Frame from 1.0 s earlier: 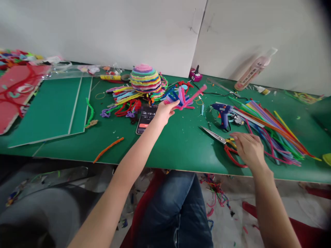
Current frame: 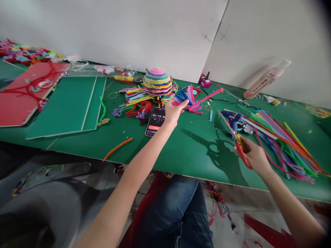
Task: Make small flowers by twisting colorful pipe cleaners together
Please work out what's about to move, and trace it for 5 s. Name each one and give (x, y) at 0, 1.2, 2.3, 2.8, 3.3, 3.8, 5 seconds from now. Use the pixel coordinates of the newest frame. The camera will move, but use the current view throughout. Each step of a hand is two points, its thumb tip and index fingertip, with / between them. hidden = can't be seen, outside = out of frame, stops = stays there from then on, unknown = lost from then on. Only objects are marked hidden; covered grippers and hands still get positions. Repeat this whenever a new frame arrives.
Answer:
pink, purple and blue pipe cleaner flower: (187, 101) (190, 102) (190, 106) (193, 107) (193, 106) (193, 107) (203, 109)
scissors with red and yellow handles: hidden (222, 132) (219, 133) (220, 133) (219, 132) (225, 133) (222, 141)
left hand: (189, 99)/(184, 100) (195, 104)/(190, 103) (194, 108)/(190, 108) (195, 109)/(191, 109) (193, 104)/(189, 110) (193, 103)/(189, 110) (202, 108)/(200, 113)

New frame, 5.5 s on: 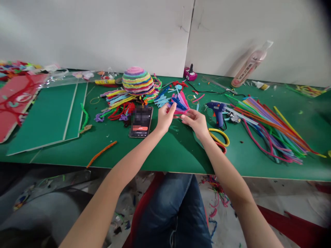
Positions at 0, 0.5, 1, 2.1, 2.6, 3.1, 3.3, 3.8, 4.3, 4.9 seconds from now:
pink, purple and blue pipe cleaner flower: (180, 104) (185, 107) (191, 105) (186, 106) (182, 114) (181, 114) (180, 115) (179, 115) (183, 113) (178, 108)
left hand: (177, 102)/(177, 108) (164, 104)/(165, 101) (147, 112)/(148, 111) (162, 107)/(163, 109) (184, 117)/(182, 121) (187, 124)/(186, 125) (188, 124)/(185, 125) (187, 124)/(185, 126) (185, 119)/(186, 125) (181, 115)/(182, 121)
right hand: (182, 114)/(184, 110) (192, 108)/(192, 112) (194, 112)/(198, 112) (185, 115)/(190, 112) (188, 110)/(189, 120) (187, 113)/(187, 123) (185, 113)/(187, 123) (185, 113)/(188, 124) (190, 110)/(189, 118) (182, 117)/(182, 117)

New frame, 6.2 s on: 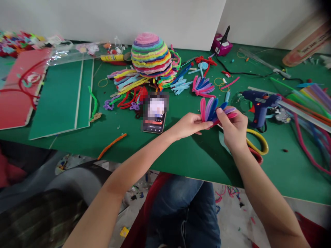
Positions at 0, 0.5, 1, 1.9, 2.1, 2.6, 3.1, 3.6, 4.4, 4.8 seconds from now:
pink, purple and blue pipe cleaner flower: (214, 112) (212, 112) (212, 109) (206, 103) (212, 94) (210, 84) stops
left hand: (216, 124)/(212, 125) (214, 125)/(210, 129) (215, 123)/(211, 126) (210, 114)/(207, 123) (211, 109)/(208, 116) (208, 115)/(203, 115) (195, 98)/(190, 124) (194, 95)/(196, 121) (197, 98)/(197, 122) (197, 97)/(197, 122)
right hand: (217, 110)/(221, 120) (217, 109)/(220, 120) (216, 109)/(215, 119) (211, 113)/(212, 119) (215, 100)/(217, 110) (249, 178)/(240, 174) outside outside/(321, 159) outside unknown

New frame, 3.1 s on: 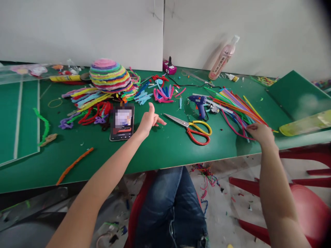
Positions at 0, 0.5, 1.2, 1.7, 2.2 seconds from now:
right hand: (247, 128)/(247, 128) (244, 130)/(240, 130) (250, 126)/(254, 124) unknown

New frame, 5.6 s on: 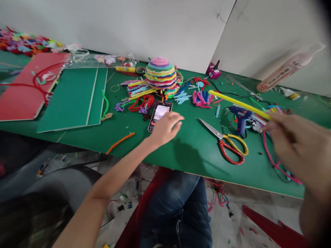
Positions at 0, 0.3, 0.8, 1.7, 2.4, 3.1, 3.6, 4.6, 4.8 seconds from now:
yellow pipe cleaner: hidden (223, 124) (214, 128) (217, 128) (216, 123) stops
left hand: (180, 123)/(183, 120) (151, 125)/(156, 120) (189, 130)/(190, 127) (194, 123)/(190, 127) (159, 107)/(157, 103) (164, 108)/(159, 96) (152, 123)/(157, 119) (151, 124)/(157, 121) (152, 125)/(158, 122)

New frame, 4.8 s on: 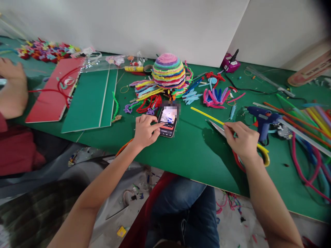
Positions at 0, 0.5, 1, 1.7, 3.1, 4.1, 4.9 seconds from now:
yellow pipe cleaner: (229, 127) (229, 127) (229, 127) (228, 127) (227, 128) (231, 129) (227, 168)
short orange pipe cleaner: (125, 146) (125, 146) (125, 146) (127, 143) (134, 130) (138, 128) (143, 132)
left hand: (158, 128)/(165, 124) (158, 127)/(165, 124) (156, 125)/(161, 120) (131, 142)/(133, 138) (159, 133)/(162, 124) (146, 132)/(144, 126) (207, 164)/(214, 153)
right hand: (225, 128)/(223, 125) (225, 128)/(223, 125) (225, 128)/(223, 126) (224, 129)/(222, 126) (223, 129)/(221, 126) (230, 134)/(226, 131) (231, 178)/(228, 176)

